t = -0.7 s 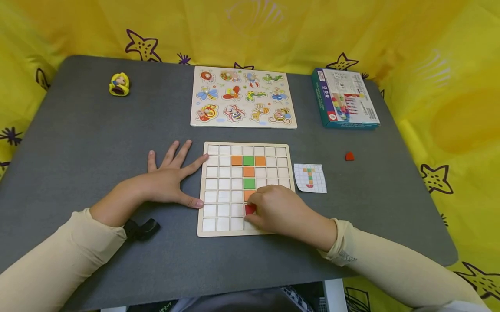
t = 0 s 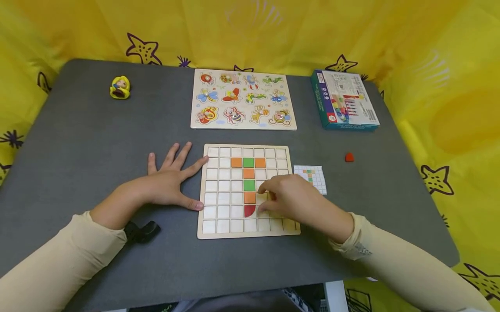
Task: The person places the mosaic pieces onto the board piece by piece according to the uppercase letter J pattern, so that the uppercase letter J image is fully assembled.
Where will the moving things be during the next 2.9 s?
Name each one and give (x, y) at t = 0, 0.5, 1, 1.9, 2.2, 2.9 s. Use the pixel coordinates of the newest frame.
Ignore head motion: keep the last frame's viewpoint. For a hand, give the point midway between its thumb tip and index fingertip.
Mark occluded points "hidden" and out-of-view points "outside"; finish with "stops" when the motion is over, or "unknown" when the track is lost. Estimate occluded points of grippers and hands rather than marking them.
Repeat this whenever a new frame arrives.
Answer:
red quarter-circle mosaic piece: (349, 158) (348, 158) (346, 156) (293, 175) (246, 206) (235, 210)
right hand: (257, 204) (344, 160) (347, 159) (295, 181) (247, 210) (239, 219)

